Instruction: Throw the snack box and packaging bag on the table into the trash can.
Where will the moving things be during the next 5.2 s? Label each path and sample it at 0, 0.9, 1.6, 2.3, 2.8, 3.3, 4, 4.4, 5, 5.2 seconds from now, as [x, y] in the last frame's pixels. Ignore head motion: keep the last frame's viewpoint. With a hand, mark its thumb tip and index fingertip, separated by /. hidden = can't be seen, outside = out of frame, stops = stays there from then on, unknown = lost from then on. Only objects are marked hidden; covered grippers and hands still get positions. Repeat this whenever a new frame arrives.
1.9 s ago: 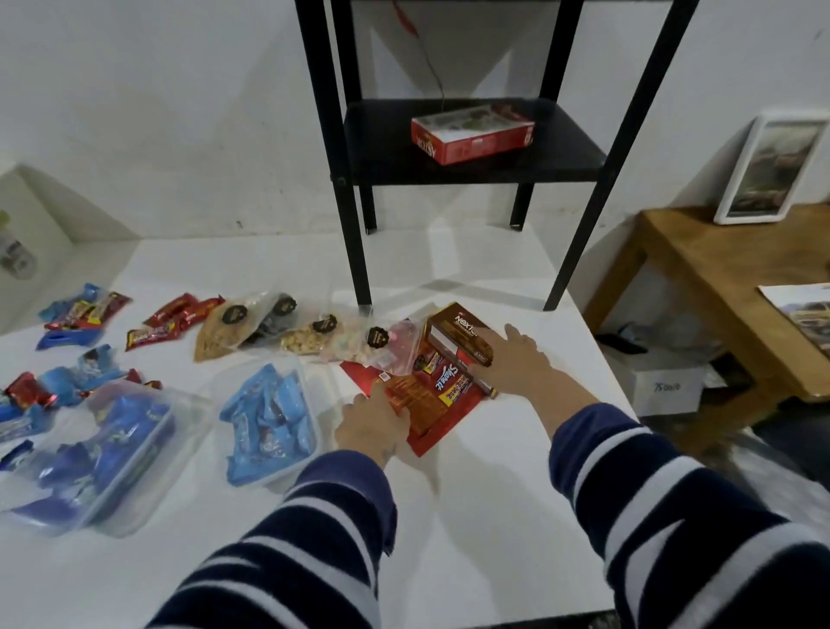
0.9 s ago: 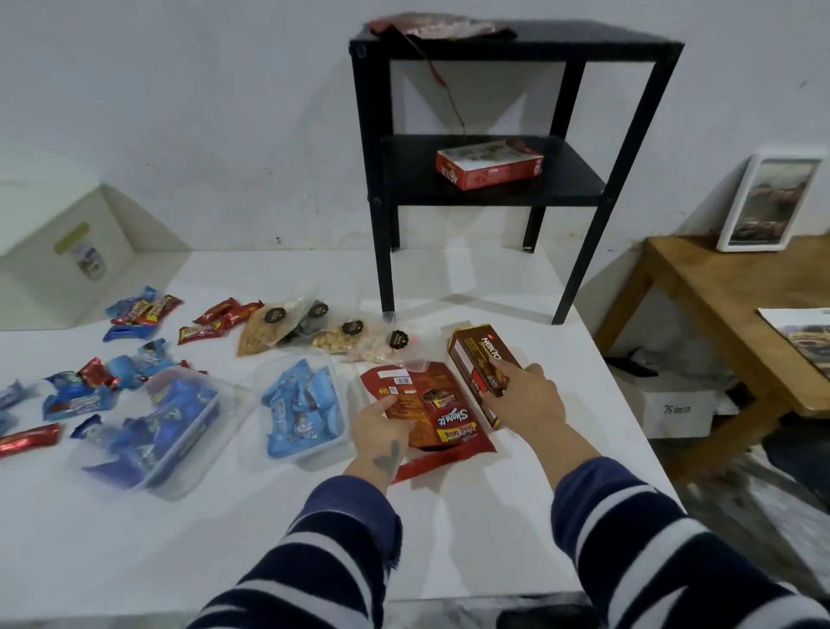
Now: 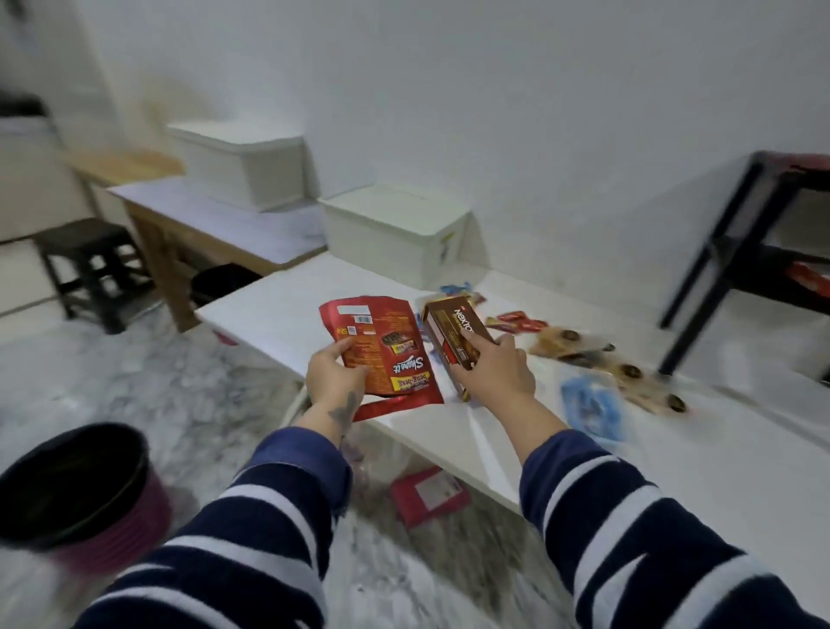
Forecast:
red snack pouch: [383, 353] [16, 413] [26, 482] [68, 501] [68, 501] hidden hidden hidden hidden hidden
brown Nextar snack box: [458, 337] [116, 380] [109, 474] [127, 514] stops
red Astor snack box: [812, 278] [812, 278] [812, 278] [812, 278] [812, 278] [812, 278] [812, 278] [812, 278] [812, 278] outside
left hand: [366, 365]/[351, 336] outside [7, 483]/outside outside [45, 312]/[56, 307] [275, 293]/[293, 288] [672, 325]/[690, 308] [805, 191]/outside [823, 191]/outside [794, 208]/outside
right hand: [449, 356]/[465, 326] [89, 375]/[84, 353] [51, 449]/[57, 434] [46, 394]/[54, 391] [75, 291]/[94, 289] [301, 300]/[323, 297] [724, 378]/[737, 370] [819, 329]/[829, 320] [819, 302]/outside [825, 311]/outside

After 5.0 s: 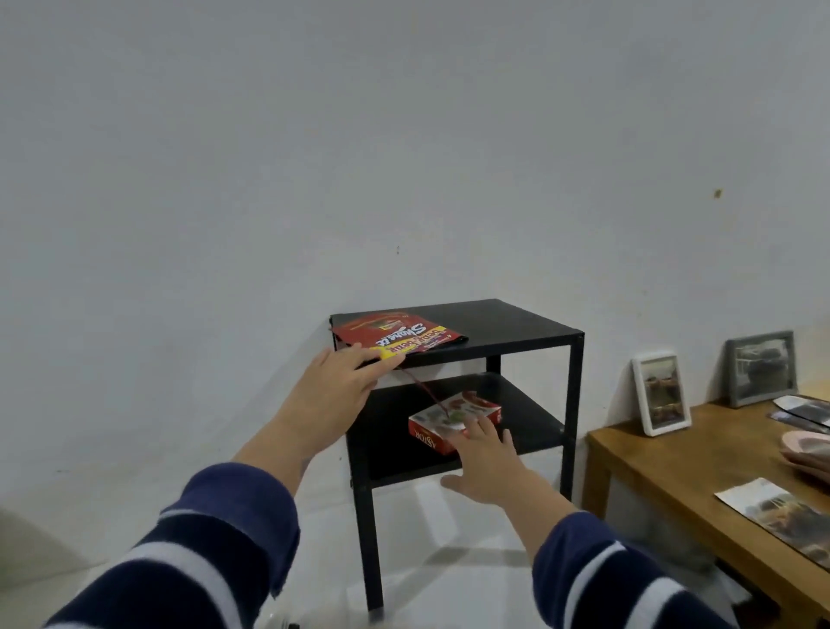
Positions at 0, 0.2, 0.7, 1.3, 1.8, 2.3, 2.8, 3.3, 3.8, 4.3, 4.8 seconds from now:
red snack pouch with torn strip: [396, 333] [399, 334] [373, 321] hidden hidden hidden hidden hidden hidden hidden hidden
red Astor snack box: [454, 420] [456, 421] [427, 410] outside hidden hidden hidden hidden hidden hidden hidden
left hand: [374, 377]/[399, 345] [366, 394]/[391, 358] [323, 307]/[336, 278] unknown
right hand: [440, 475]/[440, 421] [451, 469]/[440, 419] [445, 459]/[436, 399] outside unknown

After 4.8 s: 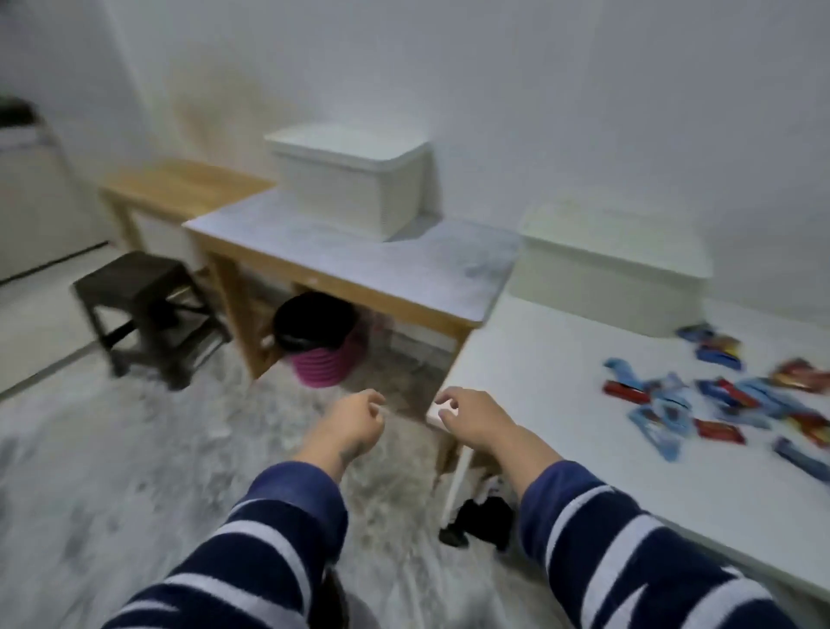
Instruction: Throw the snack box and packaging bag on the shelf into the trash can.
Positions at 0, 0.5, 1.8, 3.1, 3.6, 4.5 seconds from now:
left hand: [379, 409]/[384, 399] [684, 398]/[686, 400] outside outside stops
right hand: [442, 409]/[436, 403] [794, 447]/[774, 439] outside outside outside outside

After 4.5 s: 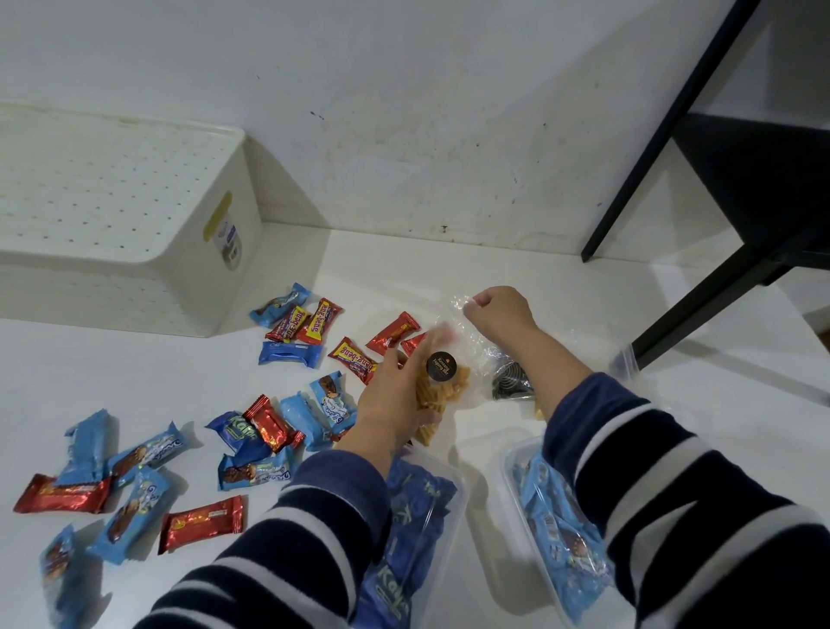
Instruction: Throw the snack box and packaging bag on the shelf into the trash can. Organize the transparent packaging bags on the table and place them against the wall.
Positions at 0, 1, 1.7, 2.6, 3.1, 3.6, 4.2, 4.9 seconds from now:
clear bag of orange crackers: [441, 376] [440, 375] [444, 391] [447, 383] [438, 374] [333, 219] [322, 205] [335, 214]
clear bag of dark cookies: [512, 380] [512, 380] [512, 380] [512, 380] [512, 380] hidden hidden [553, 365]
left hand: [434, 412]/[428, 334] [435, 405]/[422, 337] [444, 313]/[453, 323] [433, 399]/[434, 328] [435, 407]/[418, 325] [344, 254]/[317, 193] [331, 251]/[317, 204] [524, 402]/[521, 335]
right hand: [475, 309]/[486, 316] [504, 334]/[501, 341] [471, 331]/[465, 332] [494, 314]/[488, 324] [454, 361]/[448, 319] [366, 217]/[344, 177] [362, 225]/[343, 197] [620, 367]/[608, 332]

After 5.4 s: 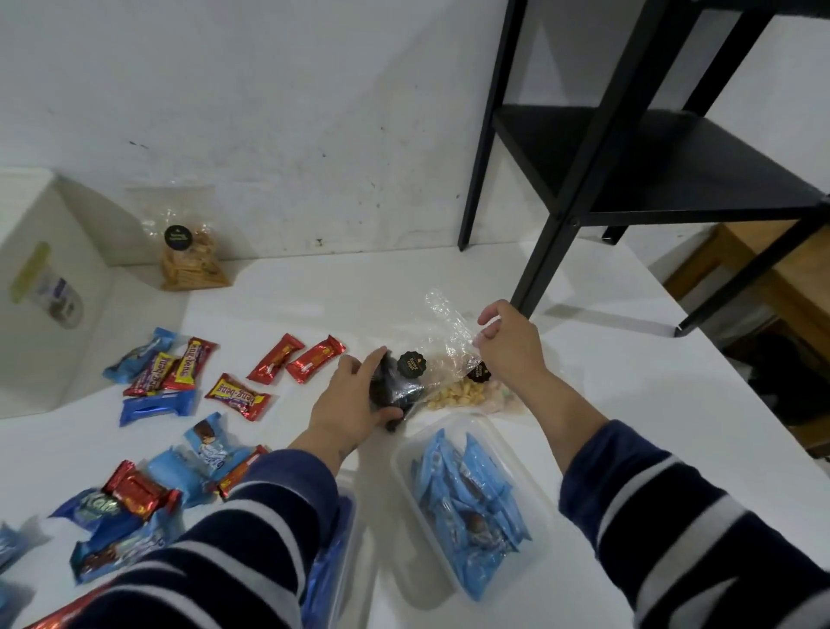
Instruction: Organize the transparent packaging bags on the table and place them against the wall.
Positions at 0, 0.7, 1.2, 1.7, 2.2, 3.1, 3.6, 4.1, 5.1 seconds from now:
clear bag of dark cookies: [406, 376] [380, 389] [379, 386] [378, 387] [379, 387] [386, 391] [389, 390] [388, 403] [358, 377]
left hand: [401, 409]/[384, 346] [392, 426]/[360, 356] [392, 424]/[359, 354] [393, 423]/[360, 354] [393, 422]/[362, 354] [394, 423]/[362, 355] [398, 422]/[361, 358] [396, 330]/[409, 341] [356, 397]/[331, 336]
right hand: [492, 339]/[481, 324] [441, 325]/[446, 335] [424, 314]/[428, 315] [422, 311]/[427, 314] [408, 302]/[411, 319] [462, 336]/[439, 333] [469, 345]/[447, 335] [423, 338]/[423, 338] [396, 369]/[374, 325]

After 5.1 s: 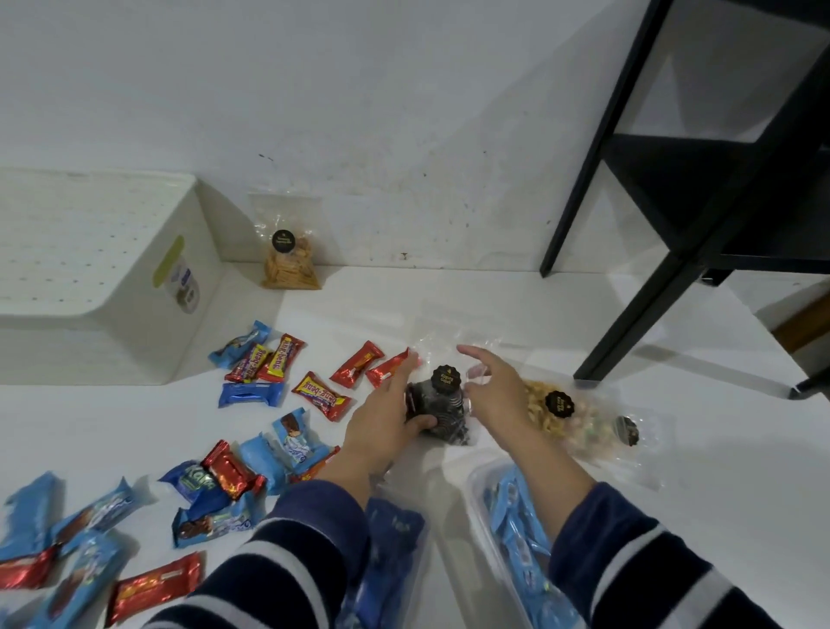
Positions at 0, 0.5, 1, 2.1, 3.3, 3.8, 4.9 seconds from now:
clear bag of dark cookies: [442, 394] [372, 275] [341, 260] stops
clear bag of yellow snacks: [547, 409] hidden hidden [559, 413] [474, 414] stops
left hand: [434, 414]/[416, 349] [355, 413]/[331, 350] [357, 413]/[334, 353] [543, 443]/[553, 377] [468, 443]/[446, 376] stops
right hand: [477, 391]/[459, 344] [403, 271]/[378, 232] [370, 255]/[355, 219] [626, 429]/[625, 447] [512, 373]/[515, 379] [502, 363]/[503, 372] [493, 353]/[495, 360]

